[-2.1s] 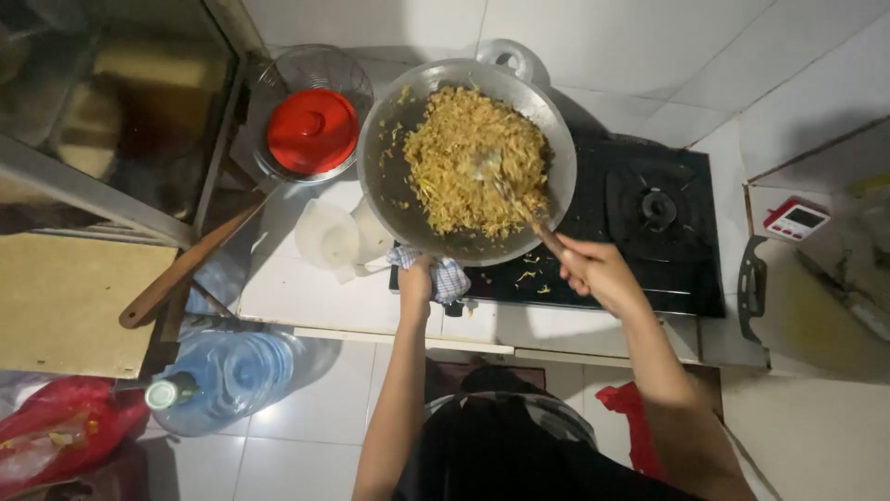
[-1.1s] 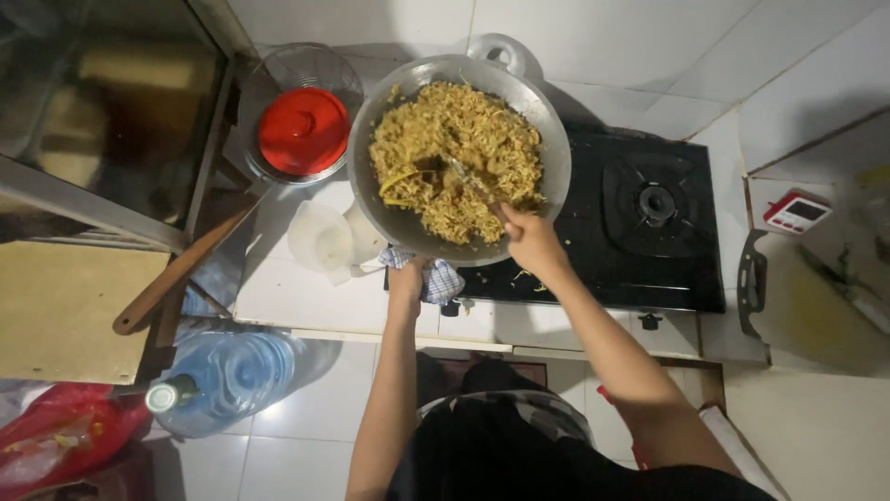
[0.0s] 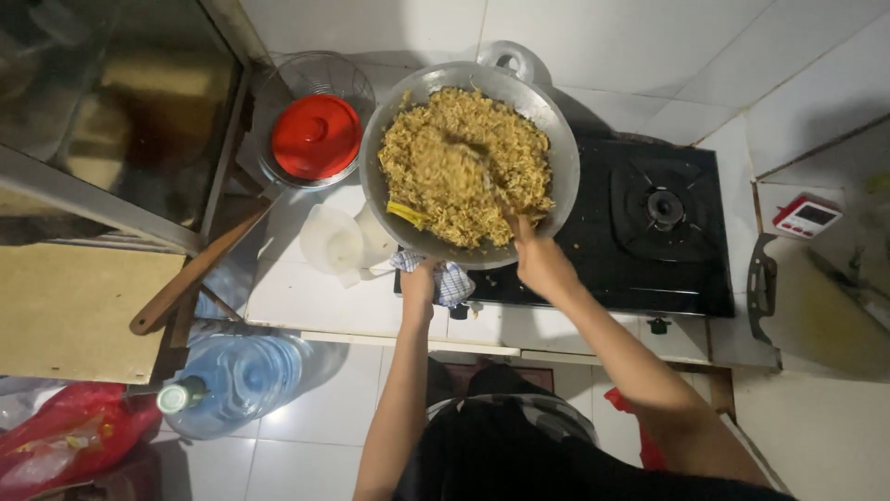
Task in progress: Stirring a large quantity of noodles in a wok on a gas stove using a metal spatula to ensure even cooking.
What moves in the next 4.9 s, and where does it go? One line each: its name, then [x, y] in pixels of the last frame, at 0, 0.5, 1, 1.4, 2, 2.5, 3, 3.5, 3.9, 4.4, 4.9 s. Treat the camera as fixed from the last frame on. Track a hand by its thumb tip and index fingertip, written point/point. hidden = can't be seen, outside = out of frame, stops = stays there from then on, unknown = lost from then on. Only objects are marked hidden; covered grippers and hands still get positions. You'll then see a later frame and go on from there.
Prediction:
metal spatula with wooden handle: [503, 206] [564, 158] [515, 185] [515, 207] [571, 171] [512, 192] [512, 242] [560, 243] [525, 233] [574, 214] [509, 233]
left hand: [449, 248]/[431, 244] [442, 259]/[429, 260] [441, 258]/[424, 250] [442, 257]/[424, 253] [443, 251]/[425, 251] [448, 254]/[431, 255] [451, 256]/[436, 258] [450, 254]/[434, 261] [447, 258]/[428, 260] [440, 260]/[421, 261] [433, 263]/[419, 264]
right hand: [518, 245]/[521, 216] [578, 195]/[580, 171] [530, 190]/[528, 189] [542, 253]/[537, 225] [578, 197]/[584, 190] [520, 203]/[520, 198] [536, 283]/[530, 260] [617, 292]/[602, 268] [543, 265]/[532, 240] [612, 249]/[609, 223] [536, 278]/[534, 278]

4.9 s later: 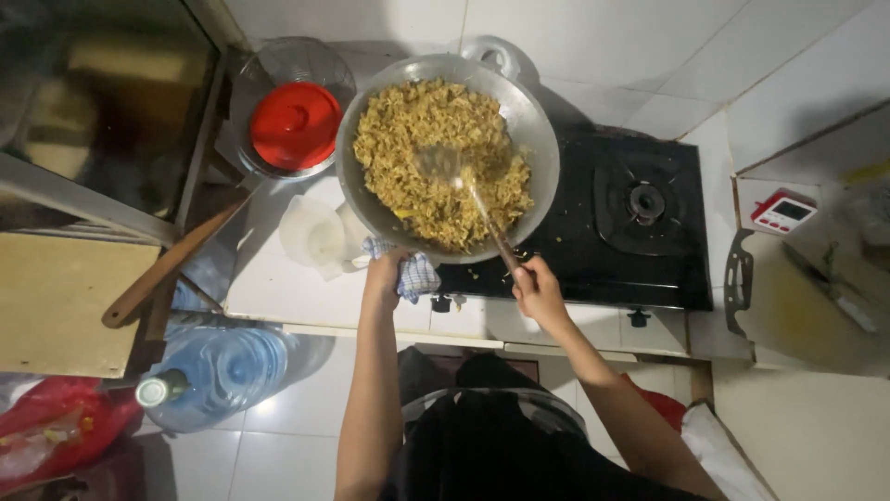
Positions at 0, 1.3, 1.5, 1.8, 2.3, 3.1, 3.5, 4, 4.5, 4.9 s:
metal spatula with wooden handle: [491, 225] [505, 231] [521, 245] [535, 249] [556, 219] [563, 261] [600, 274] [552, 240] [496, 235] [532, 212]
right hand: [517, 271]/[515, 271] [527, 268]/[514, 276] [548, 285]/[536, 299] [568, 289]/[557, 300] [586, 265]/[592, 241] [597, 313]/[604, 292] [655, 315]/[655, 307] [579, 298]/[583, 264] [520, 272]/[516, 250] [562, 244]/[558, 224]

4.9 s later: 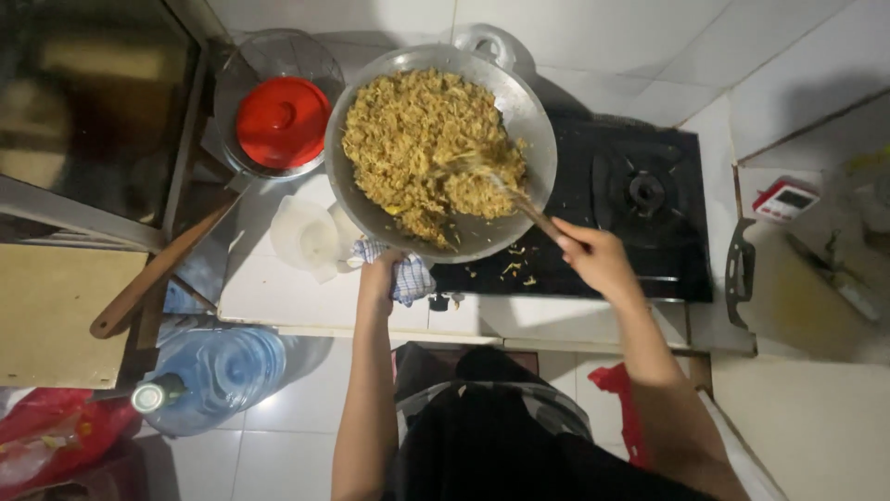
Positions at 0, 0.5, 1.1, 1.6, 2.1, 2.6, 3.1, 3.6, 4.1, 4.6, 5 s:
metal spatula with wooden handle: [530, 210] [476, 183] [492, 167] [458, 180] [517, 202] [428, 205] [495, 185] [473, 139] [480, 210] [524, 108] [503, 139]
right hand: [562, 242]/[557, 222] [499, 226]/[490, 198] [517, 205]/[511, 174] [500, 222]/[480, 191] [576, 225]/[558, 210] [448, 231]/[435, 212] [539, 228]/[534, 207] [475, 175]/[484, 149] [532, 236]/[515, 217] [545, 140]/[554, 141] [525, 144]/[539, 159]

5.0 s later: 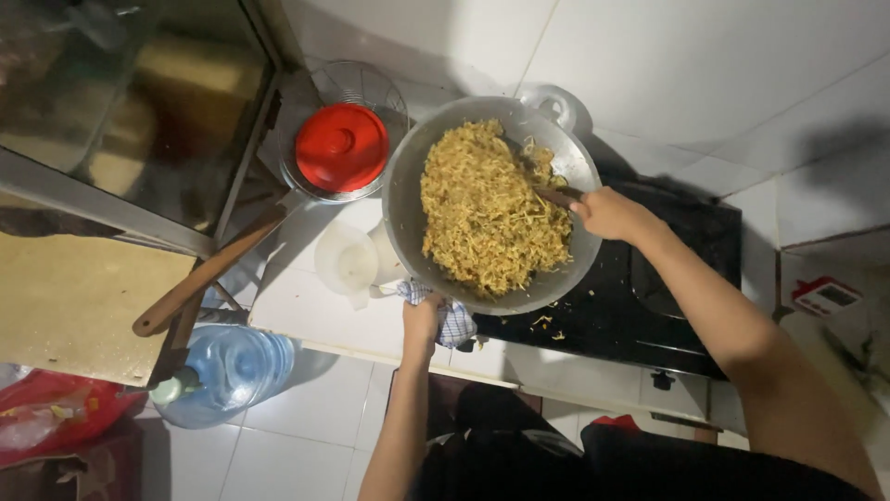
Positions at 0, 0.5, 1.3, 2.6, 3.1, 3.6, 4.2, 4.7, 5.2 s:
metal spatula with wooden handle: [553, 196] [543, 257] [579, 234] [626, 290] [537, 272] [648, 281] [660, 258] [665, 269] [608, 279]
right hand: [576, 205]/[586, 220] [569, 297]/[574, 276] [597, 281]/[602, 265] [688, 331]/[666, 304] [560, 310]/[553, 289] [712, 324]/[691, 306] [707, 289]/[683, 271] [719, 312]/[700, 292] [653, 313]/[639, 293]

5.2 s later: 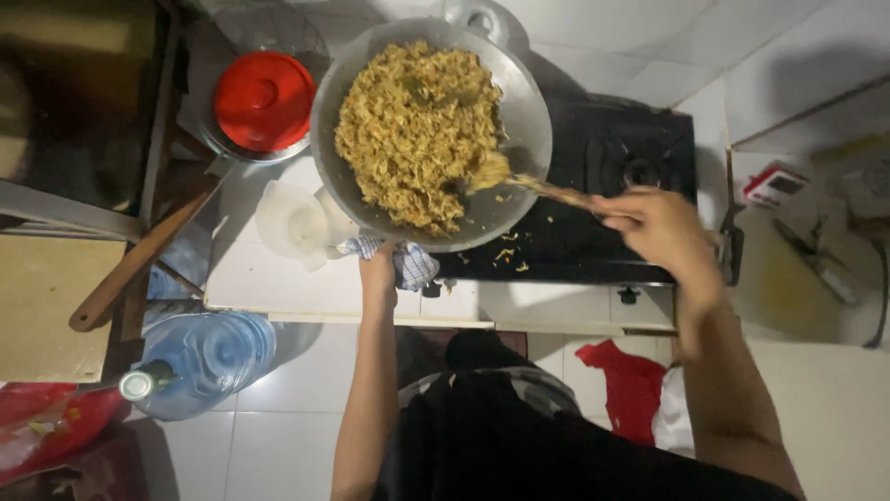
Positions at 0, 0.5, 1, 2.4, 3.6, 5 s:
metal spatula with wooden handle: [563, 195] [577, 180] [503, 217] [465, 206] [530, 190] [522, 174]
right hand: [611, 222]/[595, 204] [615, 197]/[599, 180] [530, 250]/[528, 232] [460, 209]/[459, 215] [577, 210]/[570, 187] [536, 217]/[545, 191]

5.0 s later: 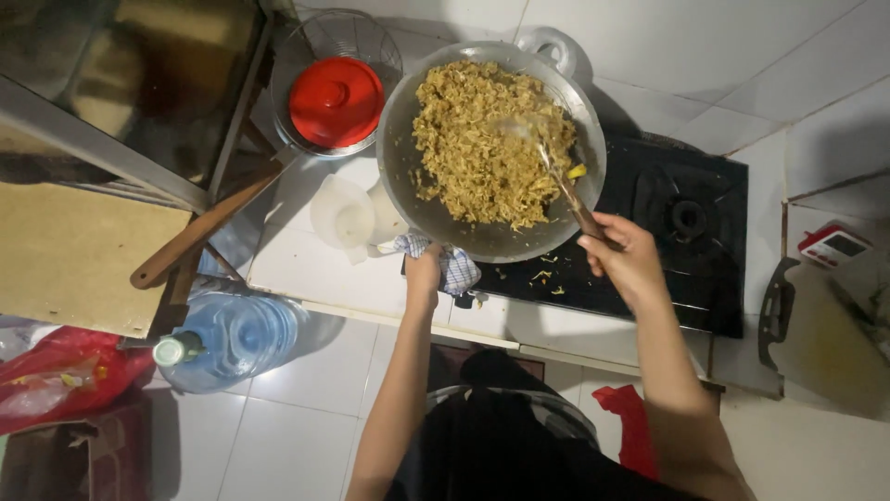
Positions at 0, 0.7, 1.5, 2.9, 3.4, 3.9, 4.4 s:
metal spatula with wooden handle: [570, 199] [488, 201] [473, 177] [559, 139] [536, 207] [519, 221] [522, 235]
right hand: [580, 242]/[591, 218] [506, 236]/[507, 216] [488, 209]/[489, 190] [574, 159]/[584, 157] [551, 265]/[555, 233] [521, 282]/[534, 248] [526, 297]/[538, 261]

